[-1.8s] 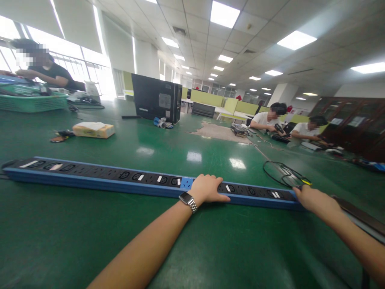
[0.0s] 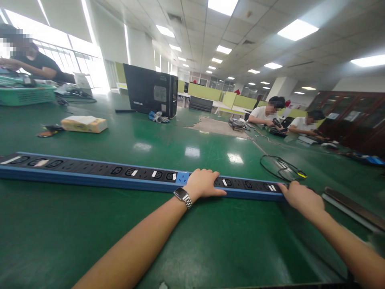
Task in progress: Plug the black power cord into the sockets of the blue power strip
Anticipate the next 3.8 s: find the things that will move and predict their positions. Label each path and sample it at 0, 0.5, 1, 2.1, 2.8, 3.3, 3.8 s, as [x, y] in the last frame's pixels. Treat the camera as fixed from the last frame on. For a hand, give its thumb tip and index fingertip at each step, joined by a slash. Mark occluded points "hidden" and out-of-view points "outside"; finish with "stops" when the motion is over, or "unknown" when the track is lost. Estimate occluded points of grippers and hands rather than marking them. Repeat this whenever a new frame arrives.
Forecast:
black power cord with plug: [285, 189] [289, 182] [293, 175] [260, 187] [257, 184] [246, 169] [220, 181]

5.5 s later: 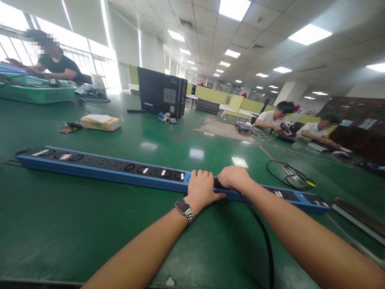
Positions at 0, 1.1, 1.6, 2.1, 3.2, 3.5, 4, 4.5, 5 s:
black power cord with plug: [219, 182] [221, 183] [223, 183] [231, 164] [170, 139] [187, 176] [188, 175] [190, 176] [192, 177]
left hand: [226, 196]/[212, 181] [226, 196]/[217, 178] [227, 197]/[215, 181] [227, 186]/[221, 180] [165, 134]/[172, 151] [188, 169]/[183, 193] [192, 172]/[182, 185] [195, 172]/[181, 183] [196, 174]/[186, 189]
right hand: [223, 182]/[225, 181] [218, 181]/[228, 191] [219, 178]/[228, 184] [225, 156]/[232, 169] [248, 260]/[254, 285] [259, 200]/[262, 206] [240, 211]/[244, 216] [240, 210]/[244, 215] [254, 196]/[258, 201]

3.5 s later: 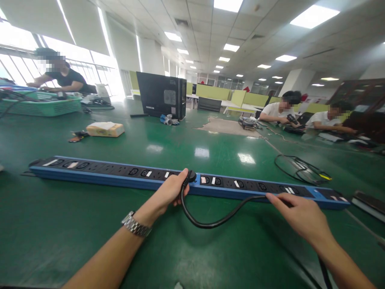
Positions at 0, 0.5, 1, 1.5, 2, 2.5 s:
black power cord with plug: [190, 177] [191, 176] [194, 177] [196, 177] [194, 178] [157, 171]
left hand: [191, 170]/[187, 195] [195, 172]/[186, 187] [198, 172]/[185, 184] [200, 175]/[191, 190] [200, 174]/[195, 190] [158, 168]/[149, 184]
right hand: [268, 199]/[272, 205] [248, 210]/[253, 215] [248, 210]/[253, 215] [263, 194]/[267, 200] [258, 198]/[256, 189] [244, 216]/[238, 204]

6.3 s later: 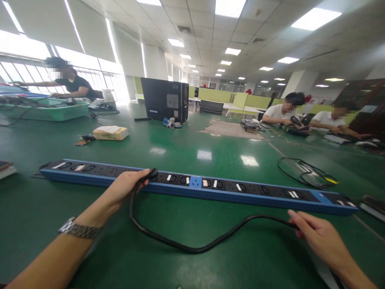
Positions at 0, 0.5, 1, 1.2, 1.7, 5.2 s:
black power cord with plug: [152, 174] [161, 177] [160, 177] [153, 163] [196, 179] [237, 190]
left hand: [152, 170]/[147, 183] [162, 173]/[153, 186] [160, 173]/[158, 185] [154, 163]/[154, 175] [197, 175]/[193, 191] unknown

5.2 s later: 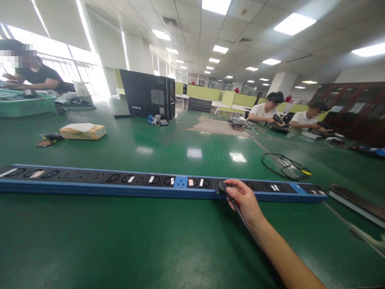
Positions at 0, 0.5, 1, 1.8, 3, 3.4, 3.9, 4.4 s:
black power cord with plug: [222, 189] [221, 187] [229, 165] [218, 182] stops
right hand: [226, 189]/[225, 183] [226, 189]/[224, 183] [232, 162]/[226, 163] [220, 178]/[219, 178] [216, 175]/[218, 178] [218, 177]/[217, 178] [218, 178]/[217, 178] [215, 180]/[215, 180]

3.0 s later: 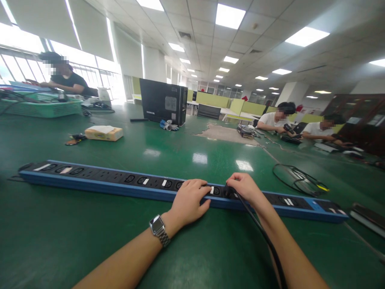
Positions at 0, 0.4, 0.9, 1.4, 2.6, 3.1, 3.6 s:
black power cord with plug: [229, 190] [231, 191] [230, 190] [229, 190] [281, 198] [276, 198] [281, 188]
right hand: [229, 183]/[230, 186] [231, 185]/[229, 186] [231, 186]/[229, 187] [228, 187]/[227, 188] [283, 195]/[280, 193] [274, 194]/[273, 195] [281, 183]/[282, 186]

